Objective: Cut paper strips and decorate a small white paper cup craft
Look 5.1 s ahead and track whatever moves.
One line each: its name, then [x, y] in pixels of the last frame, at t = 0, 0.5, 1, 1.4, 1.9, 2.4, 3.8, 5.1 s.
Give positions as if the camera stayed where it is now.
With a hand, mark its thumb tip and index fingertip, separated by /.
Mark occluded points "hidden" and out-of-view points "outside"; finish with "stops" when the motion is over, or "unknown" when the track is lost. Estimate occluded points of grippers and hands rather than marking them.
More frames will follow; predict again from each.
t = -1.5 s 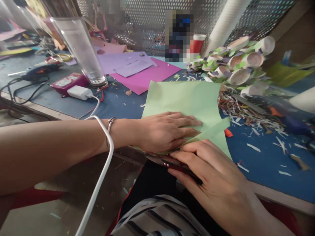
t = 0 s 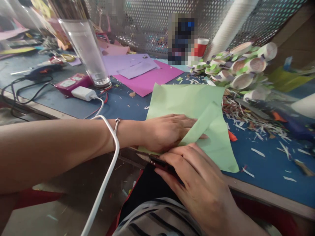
red-handled thread snips: [163, 165] [159, 180] [271, 161] [281, 152] [276, 146] [276, 146] hidden [269, 155]
light green paper strip: [198, 127] [196, 136] [205, 123] [214, 111] [228, 91] [208, 114] [212, 143] [228, 98]
left hand: [189, 149]/[206, 139] [194, 145]/[205, 138] [204, 154]/[179, 147] [236, 150]/[197, 137] [253, 46]/[218, 76] [200, 106]/[221, 88] [200, 148]/[199, 151] [233, 101]/[228, 103]
right hand: [163, 163]/[159, 160] [164, 183]/[159, 178] [272, 156]/[270, 152] [263, 148]/[255, 137] [249, 105]/[243, 108] [230, 118]/[222, 116] [227, 152]/[218, 152] [252, 147]/[254, 154]

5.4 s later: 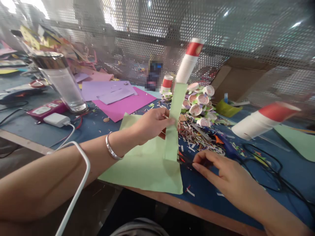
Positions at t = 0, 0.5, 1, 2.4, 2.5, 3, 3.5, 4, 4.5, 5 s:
red-handled thread snips: [191, 163] [196, 132] [184, 128] [195, 129] [196, 130] [202, 128] [200, 130] [201, 129] [197, 134] [190, 137]
light green paper strip: [174, 121] [172, 126] [170, 120] [180, 130] [181, 131] [182, 138] [179, 142] [181, 143] [175, 129] [177, 129]
left hand: [175, 119]/[173, 122] [173, 127]/[171, 126] [175, 134]/[178, 133] [178, 146]/[177, 148] [178, 149]/[176, 149] [188, 140]/[171, 146] [183, 138]/[169, 146] [189, 145]/[171, 149] [185, 134]/[168, 136] [179, 133]/[176, 132]
right hand: [193, 161]/[197, 167] [183, 140]/[188, 131] [174, 134]/[177, 133] [182, 133]/[188, 132] [183, 133]/[190, 132] [186, 132]/[194, 129] [184, 134]/[193, 131] [186, 132]/[194, 131] [185, 137]/[188, 134] [179, 141]/[182, 143]

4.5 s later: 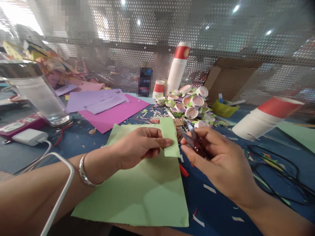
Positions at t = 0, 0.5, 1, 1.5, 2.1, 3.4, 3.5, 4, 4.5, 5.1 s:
red-handled thread snips: [195, 142] [189, 147] [186, 140] [189, 139] [189, 139] [195, 142] [196, 142] [190, 143] [195, 140] [195, 138]
light green paper strip: [169, 137] [171, 136] [173, 142] [176, 143] [172, 151] [166, 136] [166, 136] [174, 150] [178, 144] [169, 132]
left hand: [181, 143]/[162, 146] [175, 142]/[171, 140] [182, 149]/[174, 149] [178, 150]/[171, 152] [173, 161]/[161, 158] [174, 137]/[168, 140] [174, 136]/[165, 140] [181, 150]/[169, 152] [178, 149]/[171, 149] [161, 130]/[166, 134]
right hand: [182, 146]/[185, 142] [176, 151]/[179, 154] [175, 146]/[178, 146] [177, 143]/[182, 146] [174, 147]/[180, 143] [183, 145]/[182, 141] [183, 144]/[184, 141] [177, 147]/[181, 150] [181, 148]/[183, 143] [183, 140]/[181, 138]

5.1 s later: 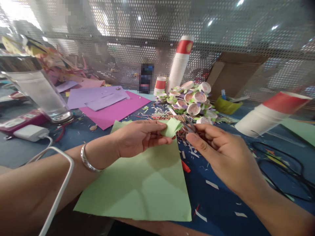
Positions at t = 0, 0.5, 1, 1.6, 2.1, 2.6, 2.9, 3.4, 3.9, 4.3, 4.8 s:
red-handled thread snips: [198, 133] [199, 136] [198, 136] [199, 136] [200, 135] [199, 136] [199, 137] [199, 140] [196, 130] [193, 136] [193, 137]
light green paper strip: [171, 128] [170, 127] [170, 126] [170, 126] [170, 124] [171, 125] [176, 132] [177, 135] [178, 137] [180, 143] [178, 145]
left hand: [163, 126]/[169, 129] [162, 126]/[168, 129] [162, 125]/[168, 128] [163, 124]/[166, 127] [165, 121]/[166, 127] [167, 121]/[166, 129] [174, 127]/[170, 136] [175, 131]/[172, 139] [175, 132]/[172, 142] [175, 138]/[176, 144] [177, 139]/[178, 143]
right hand: [185, 135]/[183, 133] [186, 138]/[185, 132] [186, 138]/[184, 133] [186, 138]/[184, 132] [187, 138]/[187, 132] [186, 138]/[186, 132] [186, 139]/[185, 132] [185, 139]/[183, 130] [189, 132]/[186, 132] [179, 144]/[182, 139] [181, 140]/[185, 143]

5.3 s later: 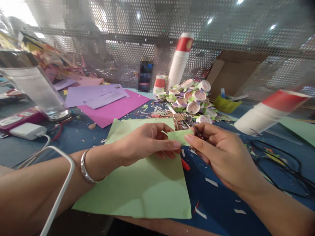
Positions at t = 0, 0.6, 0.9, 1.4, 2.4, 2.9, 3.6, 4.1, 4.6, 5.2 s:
red-handled thread snips: [196, 133] [195, 135] [198, 135] [199, 133] [198, 139] [195, 144] [193, 148] [193, 143] [186, 139] [191, 135]
light green paper strip: [180, 138] [176, 135] [179, 130] [169, 127] [171, 134] [172, 141] [173, 146] [174, 151] [174, 149] [171, 141]
left hand: [185, 142]/[175, 139] [178, 135]/[169, 137] [184, 134]/[174, 134] [175, 124]/[173, 125] [176, 132]/[173, 139] [189, 140]/[176, 146] [182, 146]/[173, 151] [184, 151]/[177, 154] [192, 148]/[180, 151] [179, 138]/[168, 141]
right hand: [183, 137]/[186, 137] [180, 140]/[182, 138] [179, 139]/[184, 137] [185, 132]/[184, 138] [182, 141]/[186, 138] [185, 144]/[185, 139] [184, 147]/[181, 142] [185, 142]/[185, 141] [175, 148]/[176, 146] [181, 140]/[184, 140]

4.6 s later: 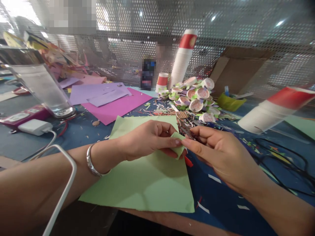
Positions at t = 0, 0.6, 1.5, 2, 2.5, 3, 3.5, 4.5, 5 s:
red-handled thread snips: [190, 134] [195, 130] [180, 164] stops
light green paper strip: [178, 144] [174, 137] [173, 130] [177, 129] [181, 132] [178, 130] [180, 131] [192, 134] [199, 133]
left hand: [196, 143]/[183, 147] [182, 134]/[171, 137] [177, 126]/[168, 129] [180, 129]/[172, 130] [195, 142]/[182, 137] [182, 134]/[175, 134] [182, 136]/[175, 130] [188, 136]/[189, 137] [187, 143]/[199, 145]
right hand: [179, 143]/[179, 142] [184, 136]/[187, 137] [187, 143]/[181, 135] [186, 137]/[184, 140] [187, 137]/[188, 144] [183, 136]/[185, 141] [182, 135]/[187, 141] [189, 138]/[189, 137] [199, 137]/[200, 140]

